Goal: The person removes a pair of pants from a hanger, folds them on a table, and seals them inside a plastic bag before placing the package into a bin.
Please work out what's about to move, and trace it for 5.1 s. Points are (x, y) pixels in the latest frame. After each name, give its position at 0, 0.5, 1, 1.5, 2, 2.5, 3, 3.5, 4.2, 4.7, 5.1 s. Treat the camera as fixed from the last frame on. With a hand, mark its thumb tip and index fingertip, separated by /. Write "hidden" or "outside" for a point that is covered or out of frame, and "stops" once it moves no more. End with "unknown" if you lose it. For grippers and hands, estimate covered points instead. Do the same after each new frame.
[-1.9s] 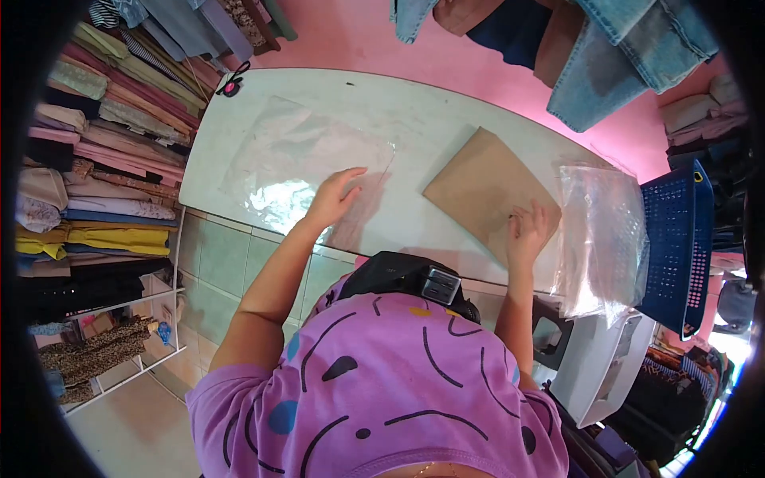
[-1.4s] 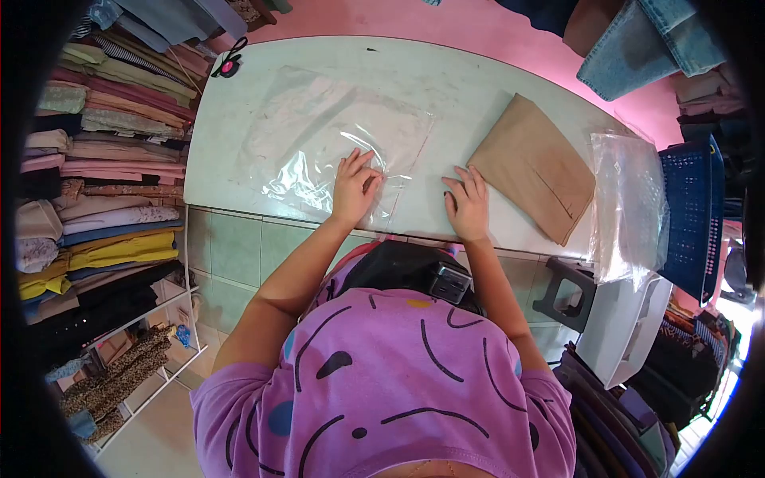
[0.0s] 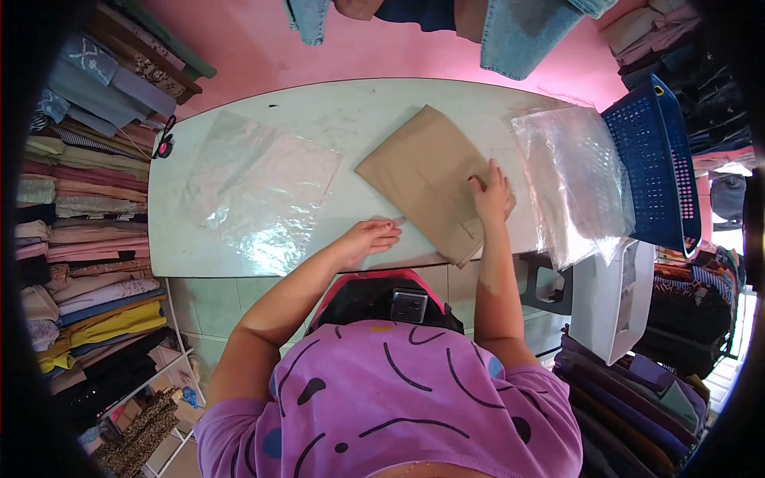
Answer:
folded tan pants: (428, 179) (439, 180) (431, 170) (405, 195) (378, 236) (278, 296) (235, 262) (213, 262) (187, 260) (222, 244) (217, 233)
clear plastic bag: (261, 191) (261, 191) (261, 191) (259, 184) (257, 193) (254, 194) (253, 197) (269, 189) (254, 194) (300, 187) (301, 184)
left hand: (389, 224)/(395, 225) (436, 207)/(429, 203) (426, 193)/(427, 195) (293, 240)/(283, 213) (272, 227)/(282, 209) (269, 229)/(283, 212) (283, 249)/(296, 227) (264, 251)/(252, 228) (270, 263)/(274, 242) (277, 264)/(281, 250) (276, 268)/(278, 253)
right hand: (467, 179)/(490, 162) (469, 195)/(476, 170) (428, 236)/(436, 189) (434, 242)/(432, 211) (432, 269)/(436, 256) (393, 311)/(385, 300) (332, 273)/(331, 262) (311, 265)/(313, 255) (292, 244)/(293, 232) (301, 233)/(317, 208) (317, 247)/(299, 224)

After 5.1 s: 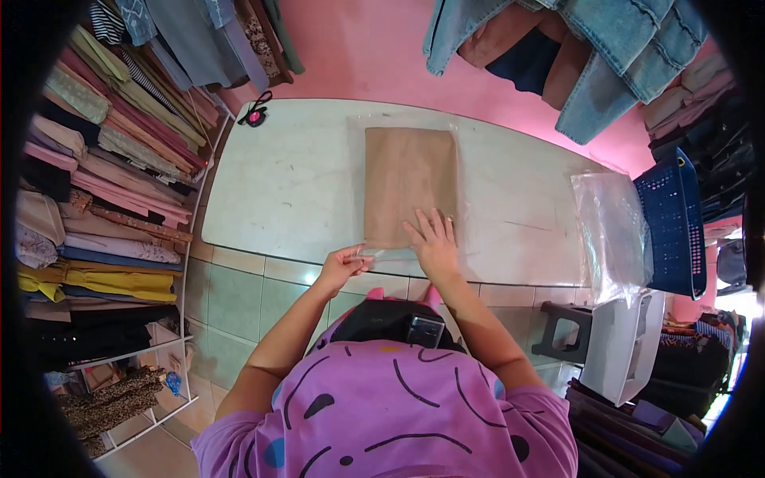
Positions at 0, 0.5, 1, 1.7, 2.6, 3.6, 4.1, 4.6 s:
folded tan pants: (410, 186) (413, 166) (416, 187) stops
left hand: (363, 262)/(367, 249) (359, 260)/(363, 245) (340, 233)/(345, 231) (378, 234)/(376, 199) (341, 260)/(359, 255) (351, 227)/(353, 235) (334, 224)/(337, 221) (400, 258)/(406, 230)
right hand: (413, 249)/(406, 223) (419, 221)/(408, 200) (474, 240)/(474, 236) (443, 225)/(457, 198) (461, 269)/(455, 263) (440, 261)/(440, 242) (414, 262)/(415, 233) (415, 253)/(415, 231)

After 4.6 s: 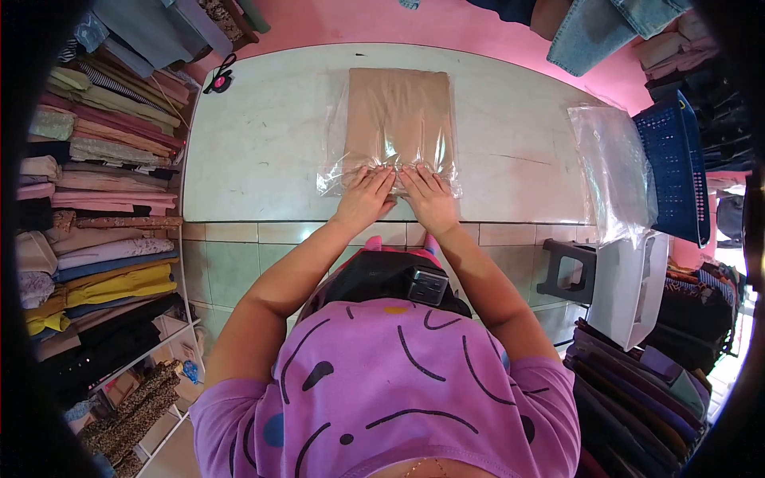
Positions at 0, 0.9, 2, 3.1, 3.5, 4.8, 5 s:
folded tan pants: (398, 131) (414, 118) (402, 164) (466, 222) (567, 305) (665, 292) (656, 271)
clear plastic bag: (392, 134) (414, 125) (401, 168) (468, 223) (569, 307) (666, 294) (657, 273)
left hand: (391, 203)/(393, 172) (327, 112)/(348, 118) (354, 167)/(350, 170) (412, 223)/(411, 209) (550, 289)/(550, 271) (653, 286)/(650, 278) (646, 273)/(641, 270)
right hand: (407, 196)/(404, 171) (488, 164)/(506, 146) (396, 154)/(402, 126) (509, 262)/(514, 248) (567, 346)/(574, 336) (669, 313)/(677, 310) (665, 283)/(670, 275)

